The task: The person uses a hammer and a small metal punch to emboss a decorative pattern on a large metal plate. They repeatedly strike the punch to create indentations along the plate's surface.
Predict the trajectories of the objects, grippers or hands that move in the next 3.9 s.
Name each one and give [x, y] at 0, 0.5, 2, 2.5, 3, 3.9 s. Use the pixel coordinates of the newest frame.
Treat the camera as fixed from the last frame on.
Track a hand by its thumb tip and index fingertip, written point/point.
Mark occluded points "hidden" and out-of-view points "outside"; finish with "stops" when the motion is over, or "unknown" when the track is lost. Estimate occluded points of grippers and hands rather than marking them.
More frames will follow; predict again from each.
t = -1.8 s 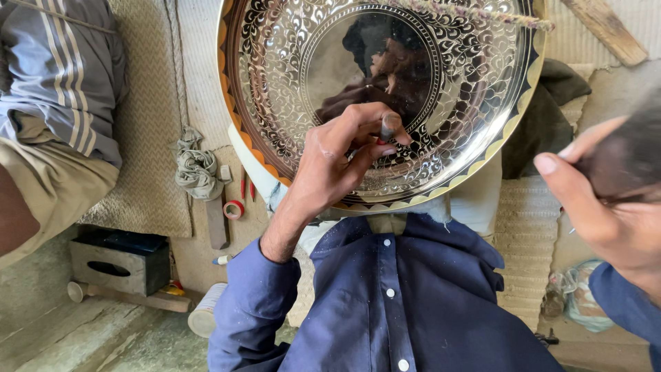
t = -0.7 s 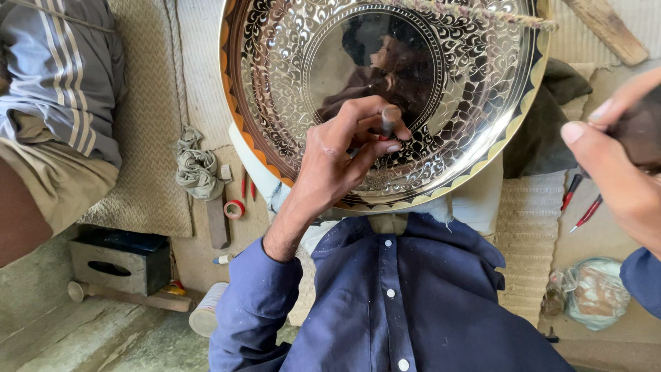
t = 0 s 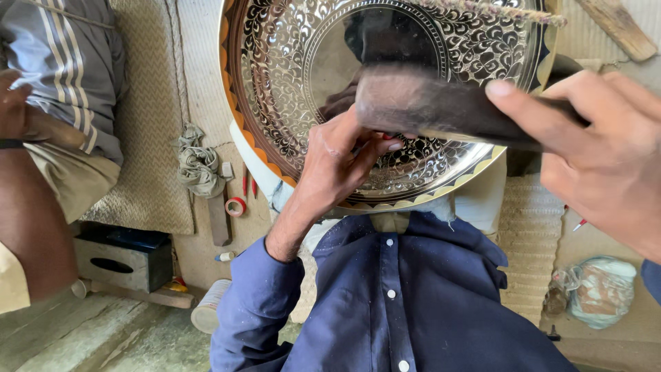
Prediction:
dark wooden mallet: [460, 111] [496, 76] [590, 127] [509, 225] [516, 230] [516, 230]
small metal punch with red band: [387, 134] [396, 124] [329, 115] [264, 192] [257, 202] [295, 188]
left hand: [393, 139]/[397, 109] [393, 137]/[400, 107] [352, 137]/[332, 110] [286, 191]/[242, 181] [280, 200]/[234, 188] [318, 193]/[280, 173]
right hand: [550, 134]/[510, 75] [549, 140]/[530, 69] [563, 161]/[598, 127] [525, 227]/[521, 197] [385, 253]/[386, 189] [410, 247]/[407, 233]

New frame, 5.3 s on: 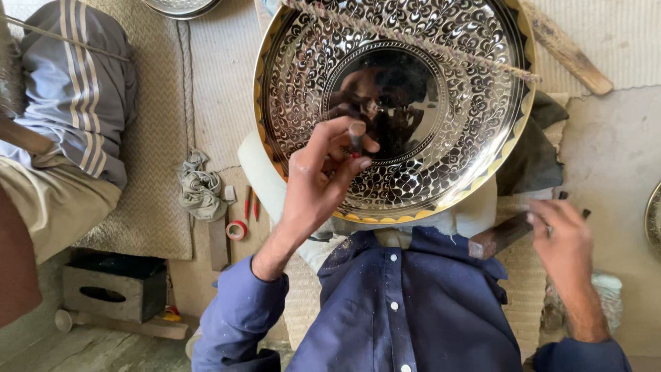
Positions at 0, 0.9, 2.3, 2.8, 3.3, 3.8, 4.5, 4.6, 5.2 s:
dark wooden mallet: [503, 235] [597, 163] [471, 136] [473, 132] [477, 138] [470, 153] [526, 131] [476, 139] [589, 141]
small metal punch with red band: [355, 143] [385, 144] [391, 147] [392, 147] [394, 148] [384, 155] [392, 144] [392, 145] [386, 150]
left hand: [365, 161]/[358, 124] [374, 157]/[385, 126] [382, 158]/[404, 129] [383, 159]/[406, 131] [383, 161]/[408, 134] [383, 163]/[402, 145] [376, 154]/[403, 129] [375, 154]/[404, 129] [370, 161]/[395, 135]
right hand: [530, 227]/[526, 201] [516, 216]/[567, 186] [502, 181]/[507, 138] [506, 178]/[529, 129] [514, 183]/[513, 129] [519, 184]/[533, 130] [518, 182]/[565, 126] [514, 185]/[534, 132] [511, 190]/[558, 144]

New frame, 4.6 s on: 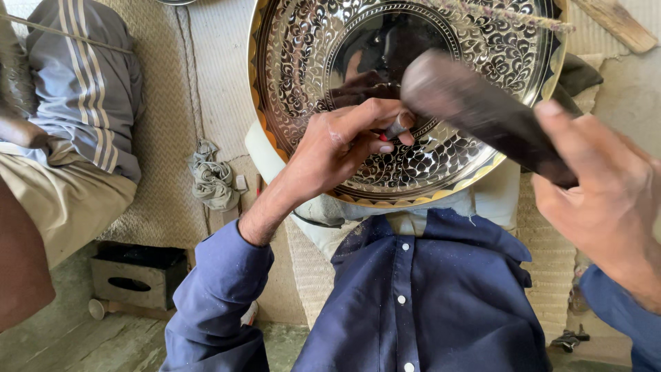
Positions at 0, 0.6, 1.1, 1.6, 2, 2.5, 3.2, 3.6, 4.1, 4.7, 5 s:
dark wooden mallet: [487, 116] [622, 110] [501, 115] [486, 140] [490, 141] [508, 104] [488, 137] [574, 178] [632, 124] [578, 92] [508, 100]
small metal punch with red band: [395, 128] [389, 133] [389, 132] [384, 138] [385, 139] [389, 135] [384, 135] [384, 138] [396, 142] stops
left hand: [378, 139]/[406, 109] [373, 146]/[397, 116] [374, 146]/[399, 114] [375, 145]/[400, 117] [379, 146]/[401, 118] [378, 148]/[402, 121] [375, 140]/[393, 117] [390, 162]/[386, 115] [390, 165]/[403, 122] [393, 159]/[396, 116] [393, 159]/[398, 119]
right hand: [537, 164]/[558, 102] [533, 169]/[588, 114] [520, 174]/[527, 114] [528, 169]/[532, 109] [528, 166]/[530, 106] [536, 161]/[534, 99] [535, 163]/[527, 105] [495, 187]/[531, 169] [540, 186]/[628, 123] [540, 159]/[592, 93] [531, 169]/[537, 93]

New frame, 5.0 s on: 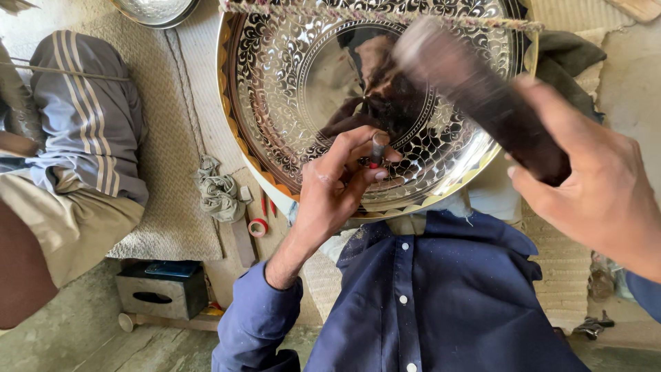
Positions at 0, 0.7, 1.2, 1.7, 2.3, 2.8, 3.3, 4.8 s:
dark wooden mallet: [483, 101] [464, 141] [496, 100] [467, 132] [479, 117] [470, 93] [492, 66] [580, 142]
small metal punch with red band: [377, 152] [377, 161] [383, 152] [383, 155] [368, 147] [370, 142] [368, 143] [354, 140]
left hand: [378, 169]/[376, 131] [381, 169]/[384, 131] [375, 168]/[384, 129] [373, 170]/[384, 131] [372, 159]/[361, 128] [375, 156]/[366, 126] [373, 157]/[365, 128] [365, 164]/[353, 122]
right hand: [517, 167]/[508, 93] [525, 165]/[505, 91] [527, 166]/[504, 96] [530, 164]/[508, 97] [557, 146]/[540, 99] [531, 141]/[489, 85] [537, 127]/[521, 96] [501, 173]/[566, 129]

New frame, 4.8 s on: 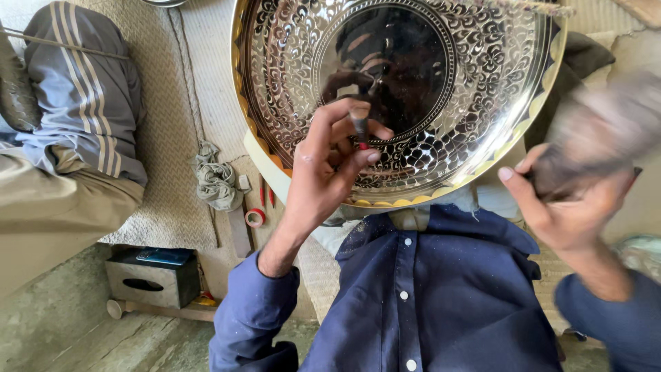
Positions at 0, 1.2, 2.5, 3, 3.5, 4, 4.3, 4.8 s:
dark wooden mallet: [594, 139] [484, 111] [492, 113] [504, 101] [632, 116] [494, 87] [465, 114] [509, 85]
small metal punch with red band: [362, 128] [383, 137] [385, 144] [379, 142] [388, 136] [378, 134] [380, 138] [386, 135]
left hand: [371, 154]/[361, 109] [377, 158]/[389, 116] [378, 162]/[390, 122] [372, 157]/[383, 119] [379, 154]/[389, 122] [375, 149]/[383, 114] [375, 150]/[383, 114] [378, 150]/[390, 114]
right hand: [509, 169]/[580, 125] [532, 174]/[527, 98] [541, 167]/[520, 97] [539, 160]/[527, 92] [547, 156]/[553, 148] [528, 149]/[524, 77] [535, 148]/[524, 79] [535, 155]/[537, 80]

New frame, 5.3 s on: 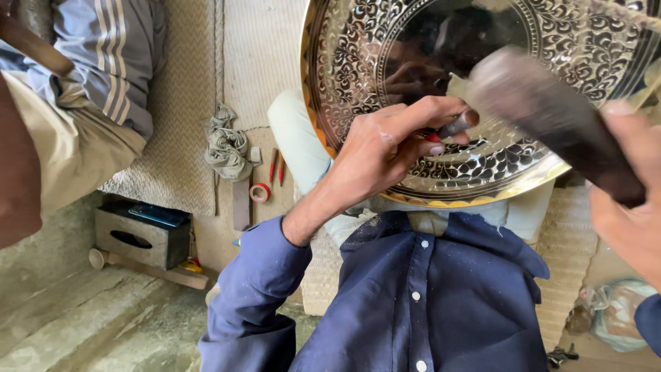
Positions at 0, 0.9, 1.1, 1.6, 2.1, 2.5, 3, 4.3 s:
dark wooden mallet: [558, 122] [618, 180] [627, 231] [555, 116] [647, 112] [636, 106] [551, 117] [621, 174]
small metal punch with red band: [451, 127] [457, 130] [455, 124] [456, 118] [468, 125] [465, 125] [463, 127] [434, 106]
left hand: [434, 140]/[461, 104] [443, 143]/[469, 103] [441, 142]/[467, 102] [443, 139]/[462, 102] [446, 139]/[470, 110] [445, 140]/[468, 107] [442, 139]/[472, 105] [437, 134]/[439, 86]
right hand: [588, 175]/[600, 155] [547, 200]/[651, 180] [580, 202]/outside [586, 181]/[609, 139] [575, 177]/[626, 111] [578, 178]/[615, 98] [584, 176]/[614, 112] [534, 187]/[595, 172]

